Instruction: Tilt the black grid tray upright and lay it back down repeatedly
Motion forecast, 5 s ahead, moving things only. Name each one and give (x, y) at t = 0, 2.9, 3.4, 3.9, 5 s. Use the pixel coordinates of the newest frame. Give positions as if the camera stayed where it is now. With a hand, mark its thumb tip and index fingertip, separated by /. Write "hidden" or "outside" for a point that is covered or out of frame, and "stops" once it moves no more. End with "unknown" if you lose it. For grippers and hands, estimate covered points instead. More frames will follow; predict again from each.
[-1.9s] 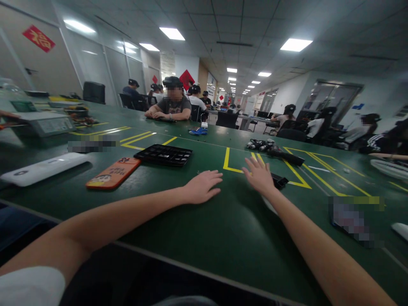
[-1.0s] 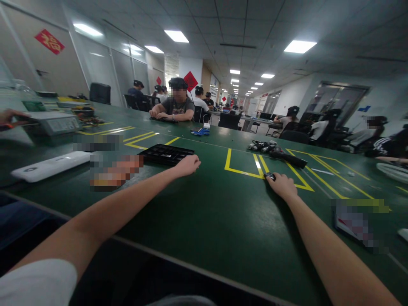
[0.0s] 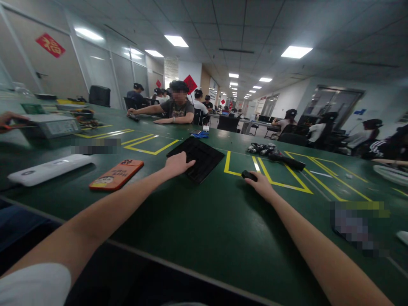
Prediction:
black grid tray: (196, 159) (227, 183) stops
left hand: (194, 161)/(185, 160) (216, 180)/(212, 181) (216, 180)/(212, 183) (215, 180)/(212, 183) (214, 184)/(213, 176)
right hand: (246, 179)/(247, 174) (221, 190)/(215, 177) (224, 191)/(218, 174) (224, 191)/(218, 175) (225, 190)/(221, 176)

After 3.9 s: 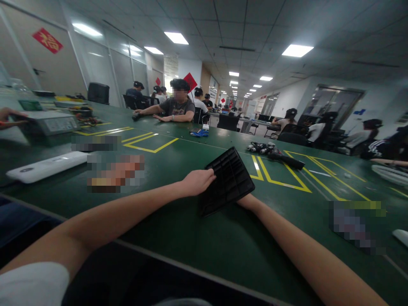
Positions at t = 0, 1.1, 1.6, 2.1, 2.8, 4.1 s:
black grid tray: (226, 181) (227, 179) (168, 154) (168, 155) stops
small black plastic part: hidden hidden (274, 178) (277, 181) (283, 186) (273, 179)
left hand: (215, 178)/(211, 181) (214, 183)/(212, 175) (173, 156)/(162, 156) unknown
right hand: (223, 189)/(217, 173) (224, 188)/(220, 175) (269, 177)/(274, 174) (266, 174)/(276, 170) (249, 173)/(250, 166) (270, 178)/(275, 178)

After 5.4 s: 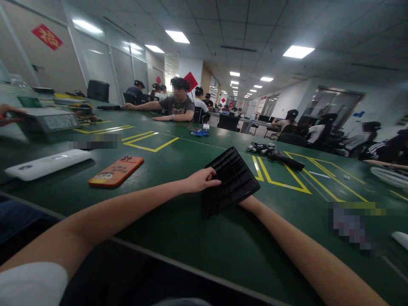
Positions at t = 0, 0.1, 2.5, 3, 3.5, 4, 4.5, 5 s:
black grid tray: (229, 182) (230, 181) (230, 181) (231, 180) (209, 155) (172, 156) stops
left hand: (220, 181)/(216, 177) (213, 171)/(212, 172) (214, 177)/(213, 178) (220, 185)/(218, 176) (201, 160)/(194, 159) (174, 150)/(168, 152) (209, 179)/(214, 179) (221, 192)/(221, 186)

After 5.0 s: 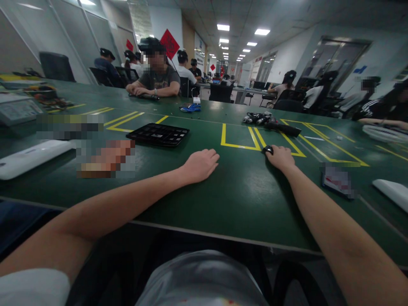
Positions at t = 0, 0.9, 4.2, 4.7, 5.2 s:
black grid tray: (158, 135) (160, 135) (231, 155) (231, 154) (223, 148)
left hand: (218, 166)/(217, 161) (163, 126)/(161, 127) (215, 152)/(208, 159) (210, 151)/(208, 152) (210, 152)/(204, 146)

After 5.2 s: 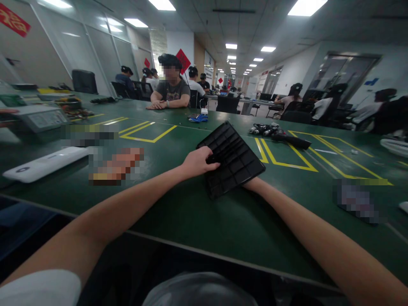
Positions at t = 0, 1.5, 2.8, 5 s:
black grid tray: (230, 160) (173, 146) (203, 149) (231, 169)
small black plastic part: hidden (266, 161) (250, 163) hidden
left hand: (217, 162)/(211, 156) (228, 182)/(224, 179) (197, 151)/(190, 150) (218, 166)/(213, 167)
right hand: (229, 167)/(225, 154) (266, 161)/(269, 159) (247, 166)/(247, 159) (225, 178)/(219, 160)

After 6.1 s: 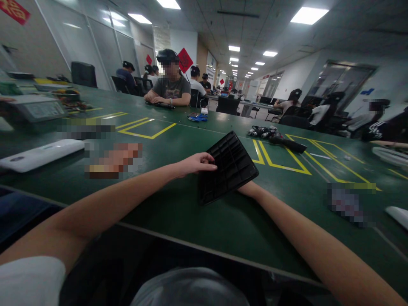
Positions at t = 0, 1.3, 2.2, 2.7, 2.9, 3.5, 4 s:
black grid tray: (227, 167) (171, 143) (170, 143) (170, 143) (170, 143) (173, 145) (224, 160)
left hand: (216, 168)/(213, 163) (175, 136)/(179, 135) (227, 190)/(230, 184) (202, 161)/(200, 161) (188, 142)/(190, 143) (177, 146)/(167, 147) (218, 163)/(214, 160)
right hand: (222, 176)/(215, 159) (253, 159)/(261, 147) (262, 164)/(265, 160) (262, 164)/(265, 160) (261, 164)/(264, 160) (260, 164)/(262, 160) (224, 171)/(222, 165)

